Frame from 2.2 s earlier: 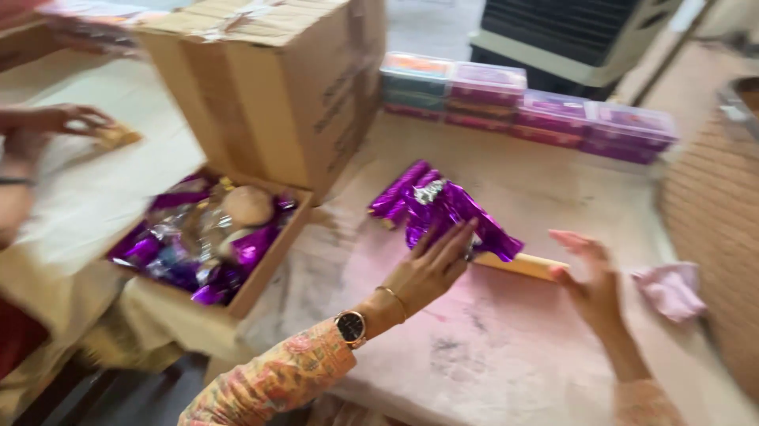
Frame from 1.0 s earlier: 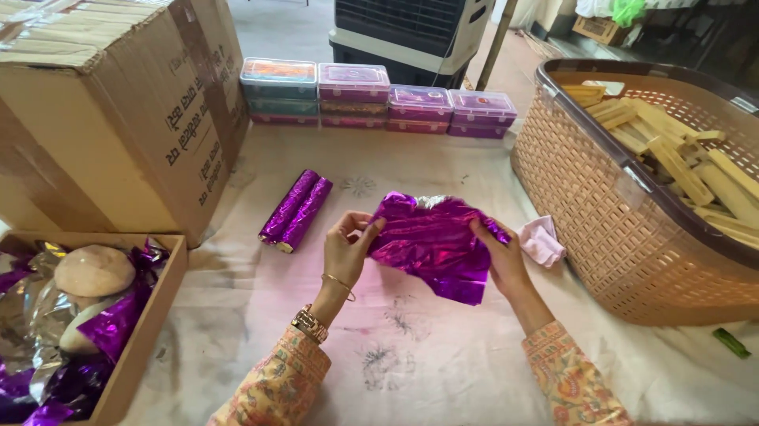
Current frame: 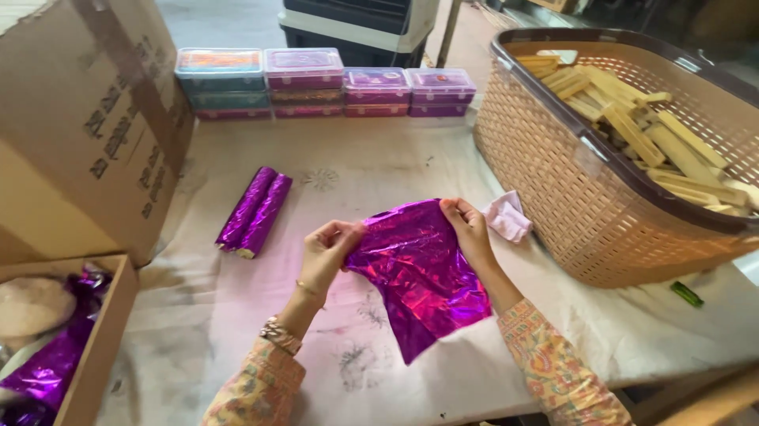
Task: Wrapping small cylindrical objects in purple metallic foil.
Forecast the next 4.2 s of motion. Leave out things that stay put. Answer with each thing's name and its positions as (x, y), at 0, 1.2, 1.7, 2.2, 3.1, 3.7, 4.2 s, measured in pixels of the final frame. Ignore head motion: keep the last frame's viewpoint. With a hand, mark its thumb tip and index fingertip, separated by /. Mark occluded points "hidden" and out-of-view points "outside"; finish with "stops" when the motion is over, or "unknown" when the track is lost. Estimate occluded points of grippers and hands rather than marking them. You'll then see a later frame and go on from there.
purple metallic foil sheet: (417, 270) (388, 284) (377, 291) (376, 289) (366, 253) (345, 248) (345, 244)
left hand: (357, 229)/(360, 232) (356, 229)/(340, 234) (335, 214)/(329, 226) (335, 216)/(333, 230) (419, 292)/(410, 274) (381, 257)/(372, 217) (374, 250)/(366, 212)
right hand: (446, 202)/(438, 209) (409, 237)/(413, 212) (416, 229)/(426, 220) (409, 244)/(400, 225) (404, 257)/(406, 205) (411, 237)/(403, 218) (404, 272)/(397, 243)

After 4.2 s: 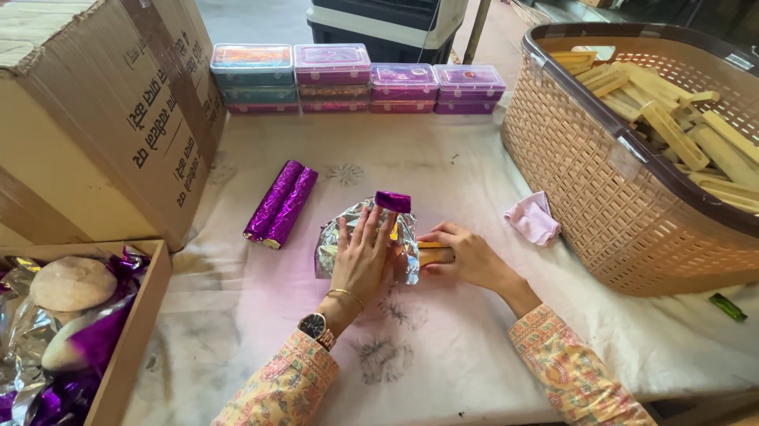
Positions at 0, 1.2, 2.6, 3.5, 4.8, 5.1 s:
purple metallic foil sheet: (370, 240) (385, 274) (384, 278) (376, 273) (418, 266) (405, 274)
pale wooden sticks: (429, 253) (428, 230) (425, 226) (433, 218) (403, 234) (401, 233)
left hand: (398, 247)/(391, 209) (420, 282)/(410, 264) (417, 281)/(405, 271) (407, 273)/(405, 256) (391, 245)/(389, 231) (384, 239)/(383, 236)
right hand: (428, 270)/(421, 241) (444, 247)/(444, 219) (441, 237)/(438, 214) (444, 236)/(444, 208) (415, 254)/(416, 228) (412, 256)/(416, 230)

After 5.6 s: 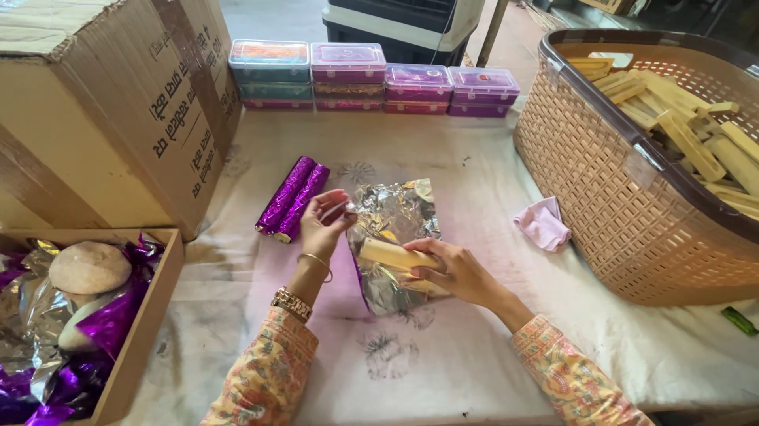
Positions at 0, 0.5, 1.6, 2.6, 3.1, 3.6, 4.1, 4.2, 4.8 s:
purple metallic foil sheet: (395, 237) (397, 240) (411, 231) (412, 227) (420, 229) (417, 248) (432, 252) (421, 254) (425, 253)
left hand: (358, 217)/(344, 194) (380, 242)/(372, 241) (395, 272)/(402, 253) (403, 274)/(405, 258) (408, 275)/(400, 259) (388, 277)/(381, 253) (423, 274)/(411, 268) (427, 287)/(415, 280) (406, 275)/(402, 255)
right hand: (414, 271)/(409, 247) (416, 277)/(410, 254) (423, 275)/(420, 253) (425, 280)/(422, 257) (434, 265)/(429, 254) (436, 259)/(431, 252) (438, 260)/(433, 254) (440, 261)/(436, 255) (438, 254)/(431, 245)

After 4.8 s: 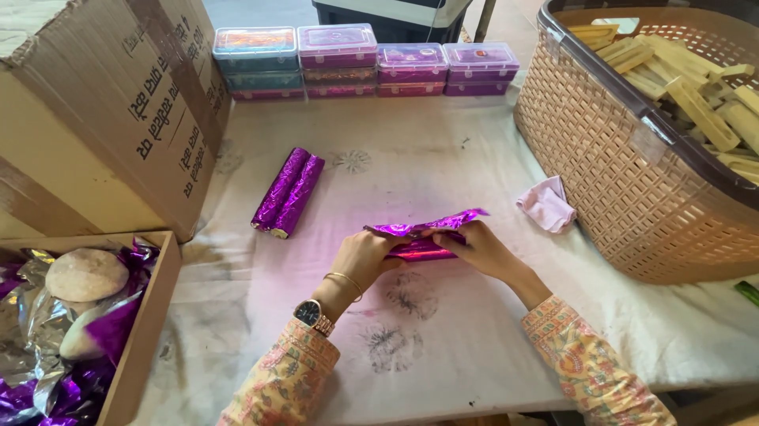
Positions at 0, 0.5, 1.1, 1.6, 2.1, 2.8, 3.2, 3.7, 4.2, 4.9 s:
left hand: (404, 263)/(399, 243) (402, 254)/(387, 249) (397, 260)/(390, 250) (392, 260)/(401, 234) (399, 255)/(386, 232) (390, 259)/(392, 232) (393, 258)/(385, 230) (391, 250)/(386, 230) (392, 244)/(379, 230) (389, 250)/(381, 231)
right hand: (436, 240)/(429, 231) (427, 258)/(424, 235) (425, 258)/(421, 235) (428, 260)/(428, 240) (426, 255)/(430, 233) (433, 260)/(427, 231) (432, 253)/(431, 227) stops

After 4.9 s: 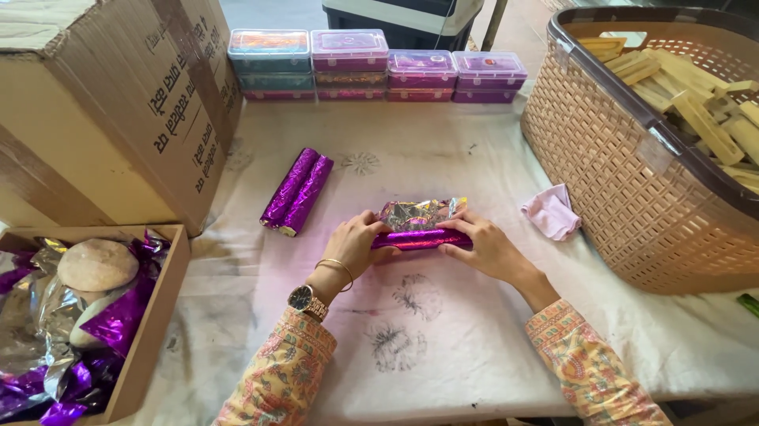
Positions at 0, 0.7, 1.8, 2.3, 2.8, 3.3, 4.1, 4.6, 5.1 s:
left hand: (397, 250)/(389, 231) (399, 244)/(387, 234) (396, 246)/(385, 230) (395, 244)/(386, 230) (395, 242)/(385, 230) (394, 239)/(383, 232) (393, 235)/(384, 231) (391, 236)/(382, 230) (393, 236)/(385, 211)

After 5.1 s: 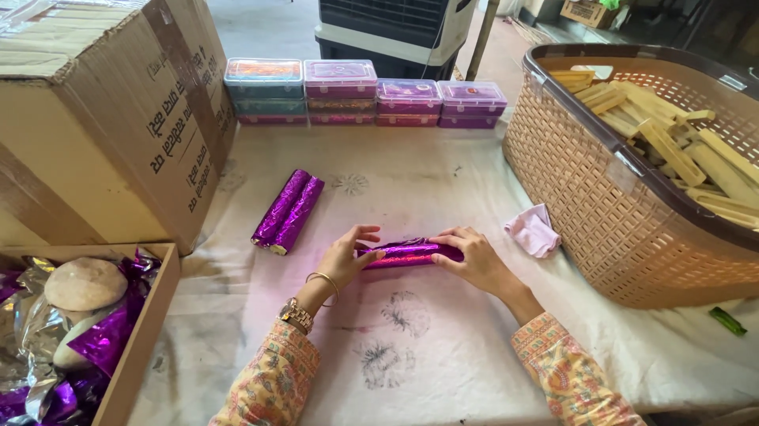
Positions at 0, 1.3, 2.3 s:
purple metallic foil sheet: (408, 253) (394, 225) (322, 209)
left hand: (382, 254)/(375, 230) (378, 246)/(377, 233) (324, 230)/(303, 218)
right hand: (434, 259)/(433, 240) (429, 254)/(430, 218) (430, 260)/(426, 228)

